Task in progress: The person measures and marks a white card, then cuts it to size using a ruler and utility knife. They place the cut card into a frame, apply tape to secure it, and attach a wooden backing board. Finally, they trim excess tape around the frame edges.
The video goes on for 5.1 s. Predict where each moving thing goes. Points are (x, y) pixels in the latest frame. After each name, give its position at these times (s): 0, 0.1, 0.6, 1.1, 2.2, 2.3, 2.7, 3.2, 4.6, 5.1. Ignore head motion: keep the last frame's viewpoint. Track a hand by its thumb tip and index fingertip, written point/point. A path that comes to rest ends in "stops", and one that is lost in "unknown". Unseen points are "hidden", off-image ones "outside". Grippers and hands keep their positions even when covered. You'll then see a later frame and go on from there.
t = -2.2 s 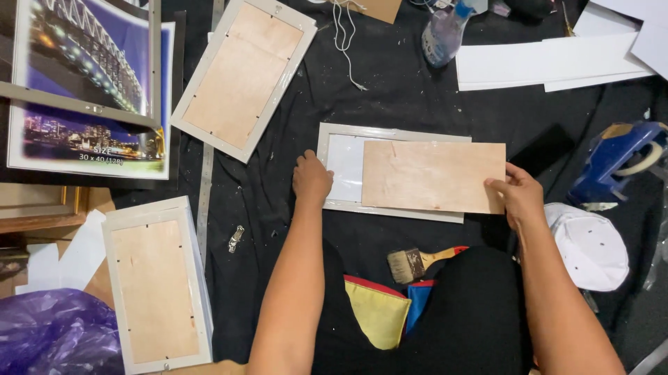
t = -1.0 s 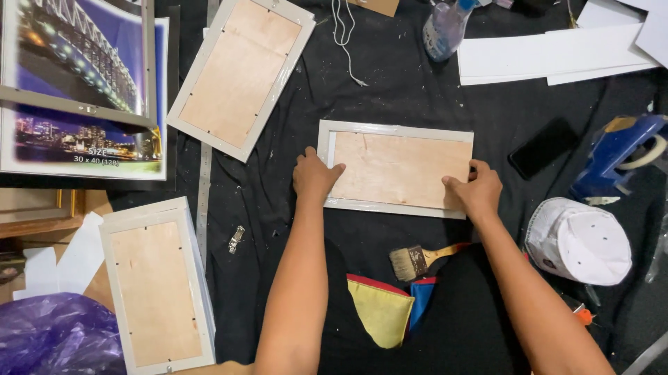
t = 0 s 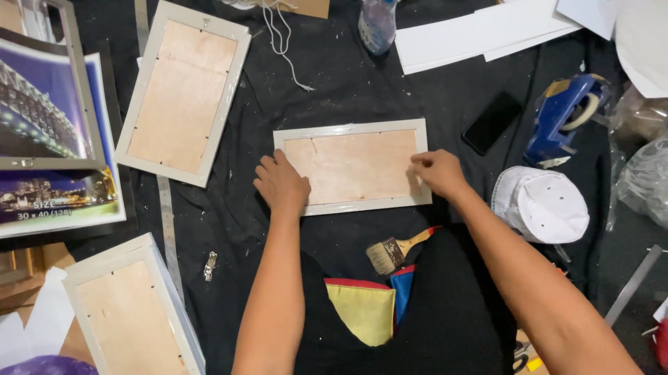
left hand: (308, 178)/(281, 157) (328, 179)/(313, 148) (353, 193)/(349, 157) (350, 194)/(346, 158) (324, 192)/(320, 188) (325, 197)/(318, 188) (340, 194)/(299, 175) (334, 189)/(295, 169) (353, 194)/(314, 170) (370, 217)/(349, 187)
right hand: (412, 168)/(414, 160) (430, 157)/(428, 162) (427, 159)/(423, 166) (420, 160)/(419, 167) (402, 195)/(405, 191) (402, 193)/(406, 192) (403, 151)/(399, 133) (397, 153)/(390, 136) (518, 254)/(518, 251) (542, 277)/(548, 268)

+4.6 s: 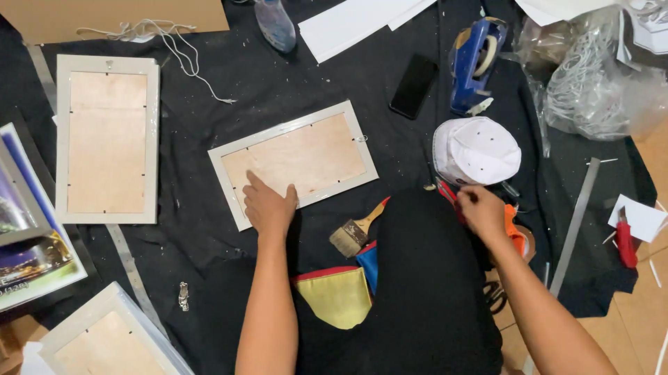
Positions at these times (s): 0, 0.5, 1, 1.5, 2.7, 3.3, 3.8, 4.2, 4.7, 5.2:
red utility knife: (625, 240) (625, 240) (625, 240) (629, 234) (349, 144) (350, 142) (359, 158) (393, 118) (386, 115) (371, 160)
left hand: (292, 187)/(248, 176) (315, 204)/(287, 182) (389, 239)/(385, 235) (371, 245)/(363, 251) (331, 199)/(315, 162) (333, 198)/(314, 162) (333, 195)/(315, 159) (330, 183)/(301, 151) stops
right hand: (461, 195)/(462, 192) (486, 208)/(489, 199) (538, 244)/(547, 243) (622, 246)/(630, 242) (346, 154)/(350, 132) (347, 151)/(355, 131) (355, 165)/(363, 145) (379, 129)/(389, 125) (378, 120)/(384, 120) (371, 164)/(382, 149)

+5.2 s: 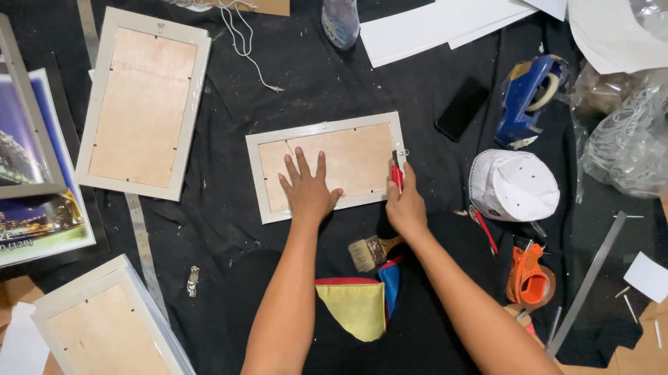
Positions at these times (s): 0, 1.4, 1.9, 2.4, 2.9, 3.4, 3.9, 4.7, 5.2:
wooden backing board: (328, 168) (328, 168) (328, 168) (328, 168) (322, 140) (317, 137) (344, 133) (278, 144) (120, 87)
light grey picture frame: (328, 168) (328, 168) (328, 168) (328, 168) (322, 140) (317, 137) (344, 133) (278, 144) (120, 87)
red utility knife: (398, 177) (400, 204) (413, 156) (415, 154) (425, 148) stops
right hand: (393, 180)/(405, 166) (395, 198)/(402, 191) (398, 167)/(408, 166) (400, 156)/(412, 160) (391, 150)/(404, 142) (391, 147)/(397, 149) (419, 126)/(421, 120) (408, 91)/(392, 91) (305, 216)/(335, 165)

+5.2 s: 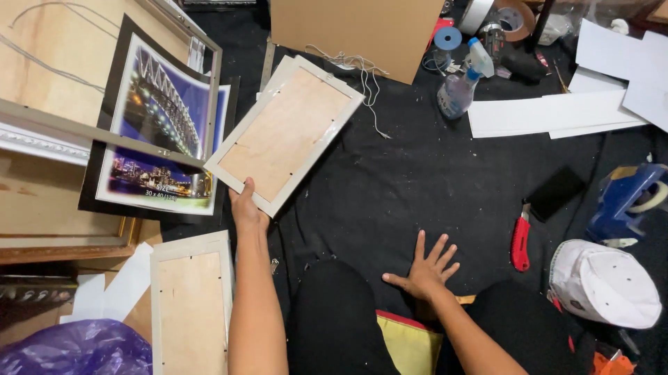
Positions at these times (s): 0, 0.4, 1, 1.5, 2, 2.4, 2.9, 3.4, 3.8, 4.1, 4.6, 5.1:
wooden backing board: (284, 135) (271, 132) (277, 135) (291, 131) stops
light grey picture frame: (284, 135) (271, 132) (277, 135) (291, 131) stops
light grey picture frame: (191, 312) (191, 312) (191, 312) (191, 312) (191, 312) (192, 317) (155, 349) (423, 202) (442, 197) (429, 200) (424, 202) (437, 216)
red utility knife: (521, 240) (521, 240) (521, 240) (521, 240) (521, 240) (521, 240) (521, 240) (529, 232) (520, 230) (543, 222) (498, 216) (493, 222)
left hand: (248, 179)/(233, 175) (243, 173)/(225, 174) (245, 171)/(234, 172) (262, 213)/(225, 216) (225, 353)/outside (207, 365)/outside outside (365, 235)/(344, 208) (398, 210)/(384, 190) (378, 213)/(356, 204) (381, 214)/(355, 212) (406, 234)/(384, 206)
right hand: (384, 274)/(422, 235) (386, 282)/(423, 238) (388, 286)/(424, 240) (379, 278)/(413, 235) (393, 269)/(425, 234) (403, 257)/(419, 242) (425, 238)/(435, 229) (525, 220)/(532, 223) (512, 237)/(530, 234) (552, 223)/(542, 222) (495, 220)/(496, 205) (498, 216)/(496, 210)

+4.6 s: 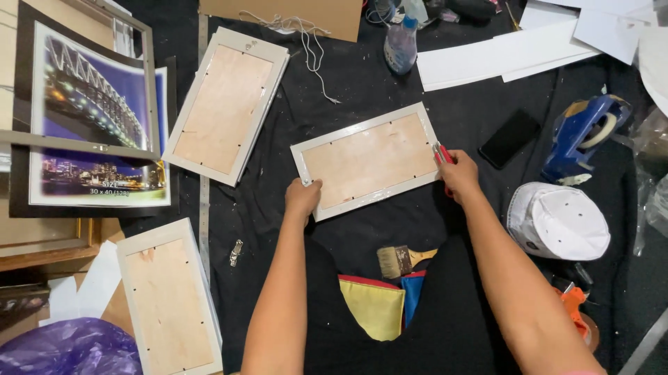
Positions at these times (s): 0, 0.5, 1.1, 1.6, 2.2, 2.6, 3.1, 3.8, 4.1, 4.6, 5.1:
light grey picture frame: (367, 161) (376, 175) stops
red utility knife: (445, 167) (434, 174) (358, 183) (351, 174) (401, 158) (413, 160) (443, 148) (392, 183) (365, 190) (362, 192) (374, 187)
left hand: (319, 180)/(299, 181) (343, 197)/(321, 171) (346, 209)/(334, 170) (346, 209)/(333, 170) (350, 212)/(334, 169) (351, 214)/(336, 170) (352, 203)/(330, 168) (343, 209)/(348, 192) (348, 213)/(347, 193) (351, 215)/(350, 192) (350, 213)/(351, 197)
right hand: (440, 171)/(443, 155) (436, 168)/(437, 161) (358, 179)/(359, 168) (352, 165)/(350, 161) (401, 154)/(404, 150) (414, 152)/(414, 148) (429, 151)/(440, 155) (395, 180)/(392, 178) (366, 191)/(365, 185) (364, 191)/(365, 188) (375, 190)/(378, 183)

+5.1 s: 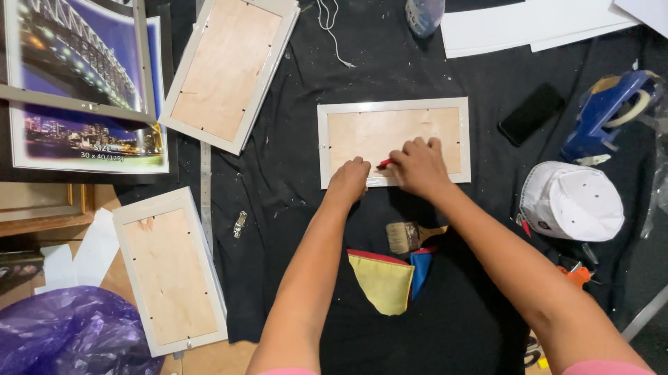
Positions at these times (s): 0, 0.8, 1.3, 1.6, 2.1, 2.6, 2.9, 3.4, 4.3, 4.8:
red utility knife: (389, 162) (446, 172) (489, 166) (439, 163) (439, 161) (465, 153) (467, 146) (377, 152) (356, 149) (383, 223)
left hand: (362, 188)/(364, 171) (432, 194)/(429, 178) (432, 193)/(433, 182) (418, 193)/(419, 166) (395, 193)/(382, 157) (336, 149)/(322, 141) (319, 154)/(310, 149) (332, 160)/(310, 148) (333, 152)/(313, 146) (321, 147)/(313, 149)
right hand: (392, 165)/(395, 158) (448, 174)/(446, 168) (490, 152)/(491, 154) (460, 154)/(452, 158) (459, 157)/(452, 157) (455, 151)/(471, 154) (462, 147)/(470, 152) (377, 159)/(381, 143) (352, 161)/(355, 152) (386, 183)/(392, 171)

